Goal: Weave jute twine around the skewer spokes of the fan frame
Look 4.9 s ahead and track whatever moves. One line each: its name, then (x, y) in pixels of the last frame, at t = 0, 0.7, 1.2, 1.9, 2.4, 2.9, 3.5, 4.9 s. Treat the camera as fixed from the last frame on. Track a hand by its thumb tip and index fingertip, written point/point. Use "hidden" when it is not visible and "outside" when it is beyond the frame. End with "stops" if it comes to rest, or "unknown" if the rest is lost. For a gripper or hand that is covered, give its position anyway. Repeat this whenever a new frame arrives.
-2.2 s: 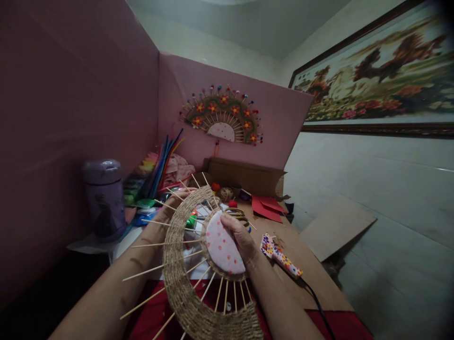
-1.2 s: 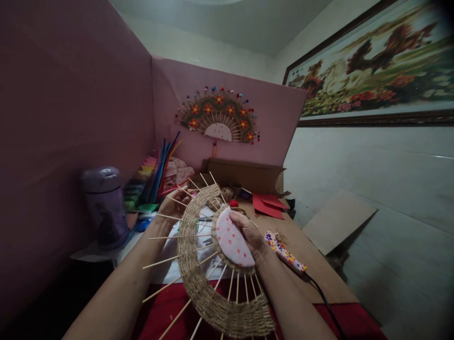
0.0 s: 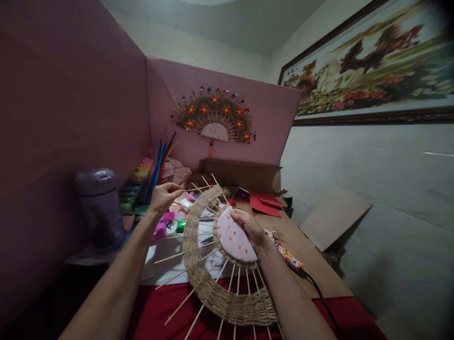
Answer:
woven fan frame with skewer spokes: (216, 246) (216, 244) (216, 241) (215, 239) (217, 237) (221, 235) stops
left hand: (185, 191)/(183, 190) (182, 185)/(183, 194) (172, 180)/(187, 197) (175, 183)/(192, 197) (180, 184)/(189, 200) (173, 180)/(182, 195) (178, 183)/(183, 189) (182, 183)/(194, 200)
right hand: (230, 214)/(231, 214) (231, 212)/(232, 213) (232, 211)/(232, 211) (233, 209)/(236, 213) (235, 208)/(237, 209) (238, 207)/(239, 207) stops

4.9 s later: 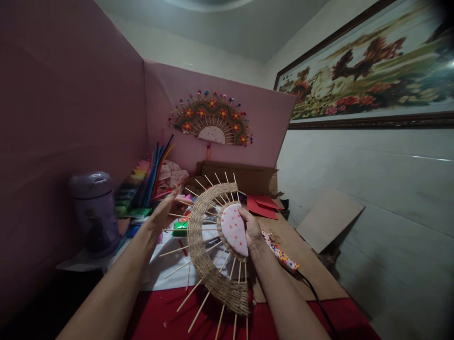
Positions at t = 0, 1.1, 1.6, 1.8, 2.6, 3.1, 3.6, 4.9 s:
woven fan frame with skewer spokes: (218, 235) (223, 229) (224, 228) (225, 227) (224, 226) (224, 227) (225, 225) (231, 214)
left hand: (179, 186)/(191, 203) (185, 193)/(185, 206) (185, 190)/(184, 199) (187, 191)/(187, 199) (182, 189)/(190, 208) (184, 188)/(190, 210) (179, 186)/(191, 208) (186, 190)/(194, 206)
right hand: (237, 209)/(238, 209) (244, 205)/(244, 203) (244, 205)/(246, 208) (246, 206)/(247, 209) (246, 205)/(248, 209) (246, 207)/(247, 207) (247, 207)/(247, 208) (256, 205)/(257, 208)

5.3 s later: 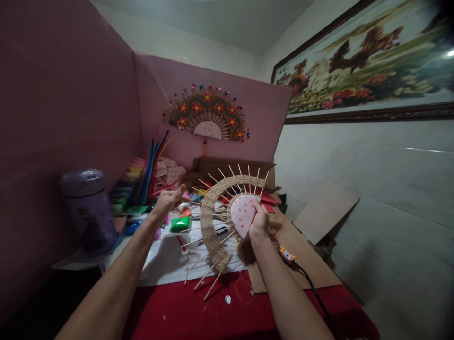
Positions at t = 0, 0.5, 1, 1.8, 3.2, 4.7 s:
woven fan frame with skewer spokes: (229, 208) (230, 207) (231, 206) (232, 205) (237, 201) (244, 198)
jute twine strand: (192, 196) (194, 200) (194, 201) (193, 202) (200, 203) (207, 204)
left hand: (186, 187)/(190, 203) (189, 189)/(194, 207) (191, 190)/(195, 205) (184, 188)/(199, 207) (197, 194)/(198, 209) (205, 201)/(206, 213)
right hand: (255, 200)/(256, 205) (256, 201)/(257, 206) (258, 202)/(258, 206) (256, 203)/(253, 204) (265, 204)/(264, 205) (268, 204)/(263, 205)

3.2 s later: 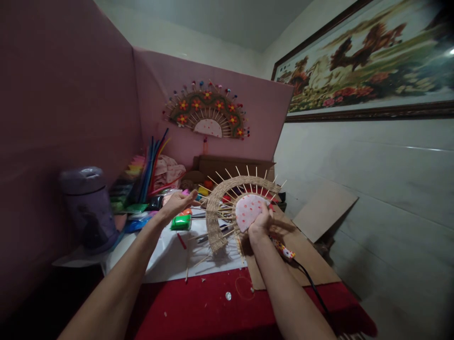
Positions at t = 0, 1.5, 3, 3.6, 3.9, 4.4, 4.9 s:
woven fan frame with skewer spokes: (238, 199) (244, 196) (248, 193) stops
jute twine strand: (200, 201) (207, 202) hidden (205, 204) (208, 205) (208, 207) (205, 201)
left hand: (197, 192)/(199, 207) (205, 200)/(206, 212) unknown

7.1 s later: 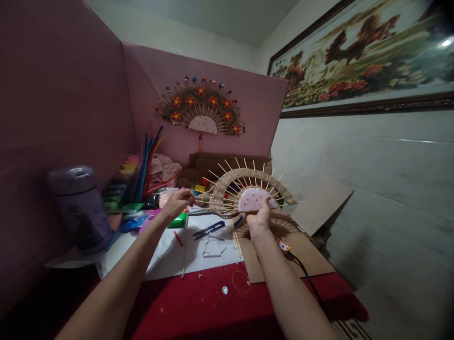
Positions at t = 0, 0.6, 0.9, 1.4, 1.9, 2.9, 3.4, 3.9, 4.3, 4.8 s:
jute twine strand: (201, 196) (208, 211) (210, 211) (209, 211) (212, 210) (202, 201) (211, 210) (213, 210) (215, 211) (216, 213)
left hand: (196, 199)/(195, 201) (203, 211)/(201, 212) (206, 213)/(204, 214) (205, 214)/(203, 216) (207, 213)/(208, 212) (195, 208)/(198, 208) (204, 210)/(207, 214) (207, 211)/(209, 213) (211, 213)/(211, 211) (212, 215)/(211, 216)

